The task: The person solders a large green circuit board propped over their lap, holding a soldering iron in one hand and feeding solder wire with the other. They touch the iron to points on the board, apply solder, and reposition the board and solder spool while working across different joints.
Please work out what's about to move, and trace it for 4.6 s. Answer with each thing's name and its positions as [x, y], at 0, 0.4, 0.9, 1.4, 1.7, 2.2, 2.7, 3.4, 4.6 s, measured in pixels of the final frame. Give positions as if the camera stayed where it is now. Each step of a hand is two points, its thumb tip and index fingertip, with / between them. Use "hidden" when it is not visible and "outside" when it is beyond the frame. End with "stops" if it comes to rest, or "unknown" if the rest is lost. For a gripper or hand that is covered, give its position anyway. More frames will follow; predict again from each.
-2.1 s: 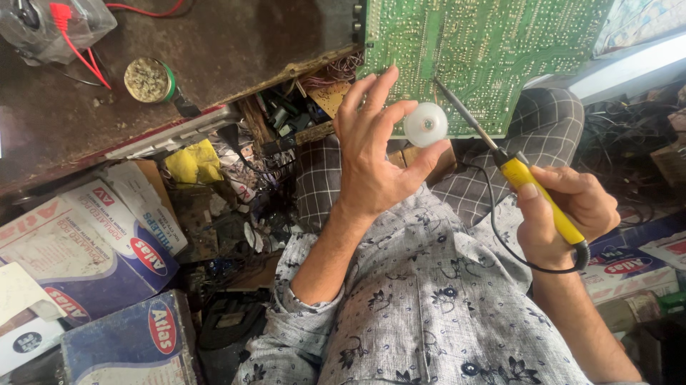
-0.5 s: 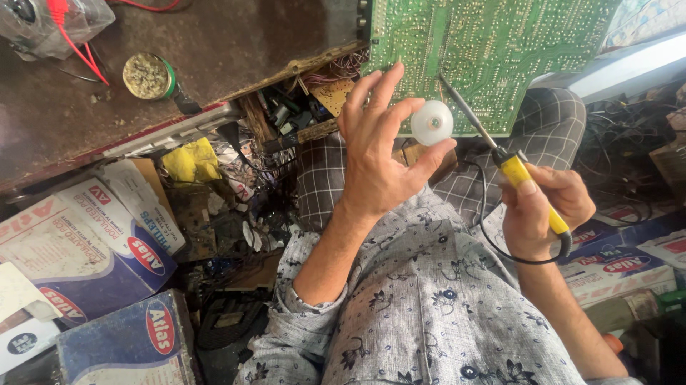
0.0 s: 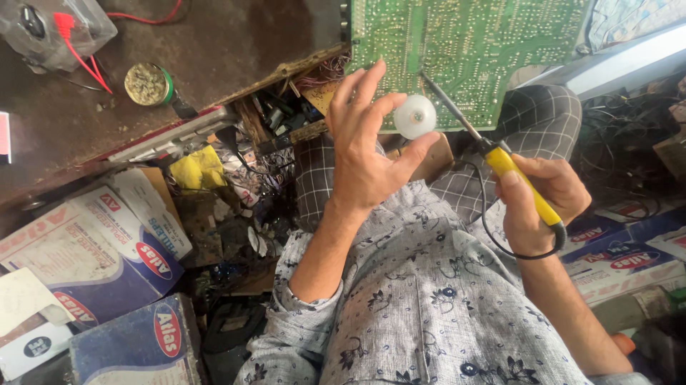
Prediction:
yellow-handled soldering iron: [498, 160] [538, 182] [548, 131] [537, 123] [530, 133] [569, 136] [535, 161] [514, 156] [514, 157]
small white wire spool: [415, 117] [170, 277] [258, 164] [392, 82] [416, 89] [271, 113] [352, 98] [414, 105] [405, 107]
left hand: [436, 140]/[404, 100] [231, 252]/[228, 227] [277, 178]/[245, 153] [416, 104]/[377, 66] [436, 115]/[402, 78] [298, 121]/[255, 102] [374, 114]/[333, 85] [435, 132]/[404, 94] [425, 131]/[391, 95]
right hand: [519, 174]/[519, 174] [567, 198]/[557, 190] [562, 141]/[572, 136] [543, 136]/[564, 124] [539, 145]/[556, 131] [582, 154]/[598, 145] [543, 179]/[555, 161] [520, 166]/[532, 153] [526, 168]/[539, 154]

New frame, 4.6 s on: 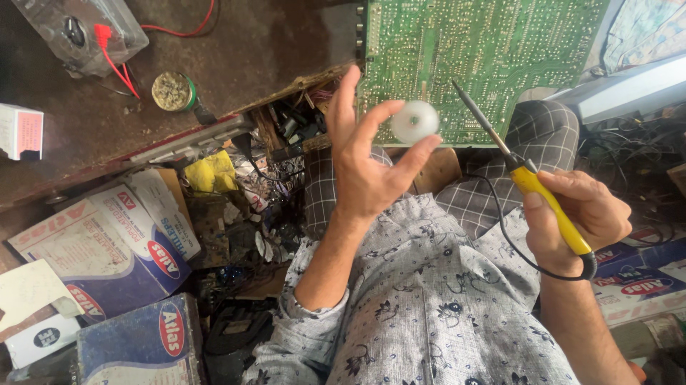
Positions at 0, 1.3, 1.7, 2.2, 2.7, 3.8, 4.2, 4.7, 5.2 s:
yellow-handled soldering iron: [522, 175] [519, 196] [508, 204] [495, 221] [466, 218] [451, 207] stops
small white wire spool: [415, 122] [325, 93] [315, 65] [355, 140] [374, 99] [384, 101] stops
left hand: [433, 147]/[402, 110] [340, 108]/[315, 70] [313, 81]/[302, 39] [354, 141]/[355, 128] [387, 96]/[381, 81] [397, 93]/[390, 91] stops
right hand: [533, 187]/[547, 174] [529, 207]/[543, 197] [516, 220]/[533, 213] [503, 229]/[518, 222] [471, 230]/[484, 227] [453, 219]/[468, 209] [454, 215]/[469, 206] [447, 214]/[459, 205] [448, 213]/[461, 206]

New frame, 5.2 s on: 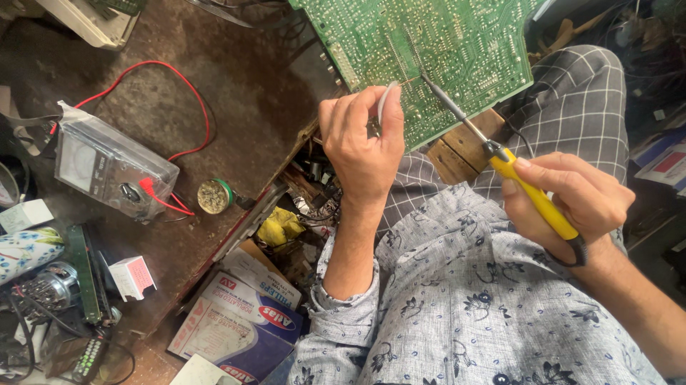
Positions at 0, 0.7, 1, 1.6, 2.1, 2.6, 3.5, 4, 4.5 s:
yellow-handled soldering iron: [503, 163] [505, 160] [500, 162] [498, 164] [498, 166] [498, 165] [519, 173] [501, 163] [495, 157]
left hand: [396, 89]/[386, 91] [403, 95]/[389, 101] [402, 97]/[388, 103] [403, 99]/[387, 105] [403, 100]/[388, 106] [403, 99]/[388, 106] [381, 87]/[368, 96] [391, 83]/[378, 93] [394, 84]/[381, 95]
right hand: [508, 171]/[519, 159] [515, 166]/[527, 156] [507, 168]/[519, 161] [505, 171]/[518, 161] [503, 176]/[514, 163] [504, 172]/[516, 162] [532, 181]/[544, 165] [511, 169]/[522, 157] [501, 163]/[514, 152]

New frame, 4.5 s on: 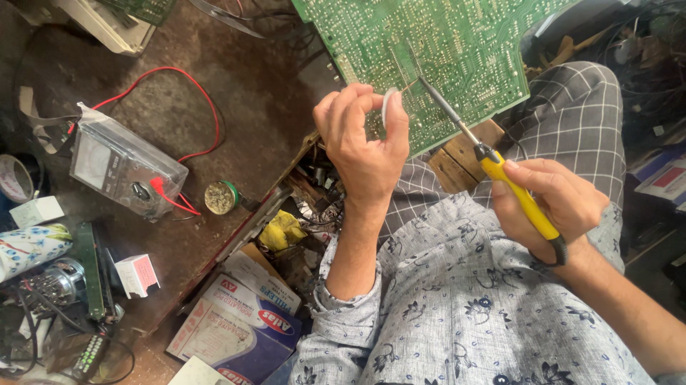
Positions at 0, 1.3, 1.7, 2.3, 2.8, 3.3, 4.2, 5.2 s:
yellow-handled soldering iron: [493, 167] [490, 163] [491, 163] [523, 175] [361, 171] [305, 175] [509, 166] [507, 163]
small white wire spool: [390, 108] [392, 110] [394, 109] [305, 155] [228, 195] [232, 188] [277, 173] [391, 106]
left hand: [396, 95]/[384, 105] [400, 99]/[386, 106] [402, 97]/[388, 107] [307, 147]/[297, 146] [227, 191]/[221, 193] [230, 182]/[226, 187] [281, 168]/[263, 165] [398, 94]/[388, 103]
right hand: [499, 173]/[512, 163] [499, 177]/[510, 164] [498, 177]/[509, 163] [542, 184]/[546, 166] [376, 173]/[373, 169] [321, 183]/[308, 171] [520, 175]/[532, 157] [514, 170]/[529, 164]

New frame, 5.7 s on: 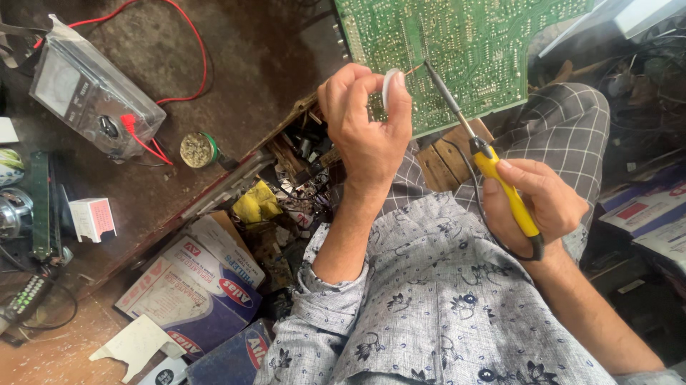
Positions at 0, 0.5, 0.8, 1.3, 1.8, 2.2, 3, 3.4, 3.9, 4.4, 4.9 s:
yellow-handled soldering iron: [485, 159] [483, 161] [481, 164] [480, 163] [478, 162] [476, 161] [478, 159] [477, 159] [498, 178] [556, 169] [529, 177]
small white wire spool: [391, 90] [394, 91] [392, 93] [393, 93] [393, 93] [393, 93] [392, 91] [392, 90] [354, 103] [220, 231] [394, 113]
left hand: [400, 77]/[389, 85] [403, 81]/[390, 88] [402, 82]/[389, 88] [404, 84]/[389, 90] [403, 85]/[388, 90] [404, 84]/[388, 90] [403, 82]/[389, 90] [402, 83]/[387, 91] [353, 105]/[345, 104] [228, 231]/[223, 228] [402, 100]/[389, 102]
right hand: [489, 169]/[502, 163] [487, 175]/[499, 168] [487, 173]/[500, 169] [485, 174]/[497, 169] [483, 176]/[493, 169] [479, 176]/[490, 169] [483, 174]/[494, 167] [482, 175]/[492, 168] [514, 188]/[521, 174] [568, 184]/[578, 166] [531, 192]/[550, 179]

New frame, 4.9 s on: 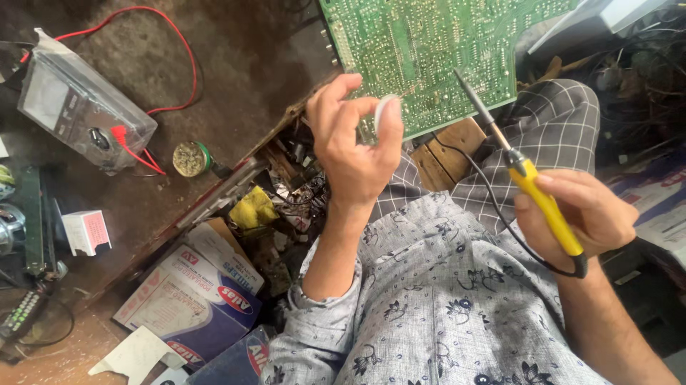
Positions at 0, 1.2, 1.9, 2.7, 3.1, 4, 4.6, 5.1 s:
yellow-handled soldering iron: [522, 173] [484, 169] [481, 168] [479, 166] [481, 163] [493, 161] [543, 158] [523, 184]
small white wire spool: [386, 114] [392, 108] [391, 107] [392, 105] [390, 105] [371, 114] [274, 244] [400, 118]
left hand: [393, 102]/[380, 104] [397, 99]/[386, 107] [398, 96]/[385, 102] [400, 96]/[386, 102] [399, 97]/[385, 103] [373, 113]/[361, 113] [276, 247]/[274, 245] [403, 108]/[390, 115]
right hand: [524, 188]/[543, 175] [487, 178]/[500, 174] [484, 176]/[499, 174] [482, 175]/[493, 171] [486, 171]/[499, 169] [509, 175]/[515, 163] [557, 178]/[572, 162] [529, 192]/[546, 185]

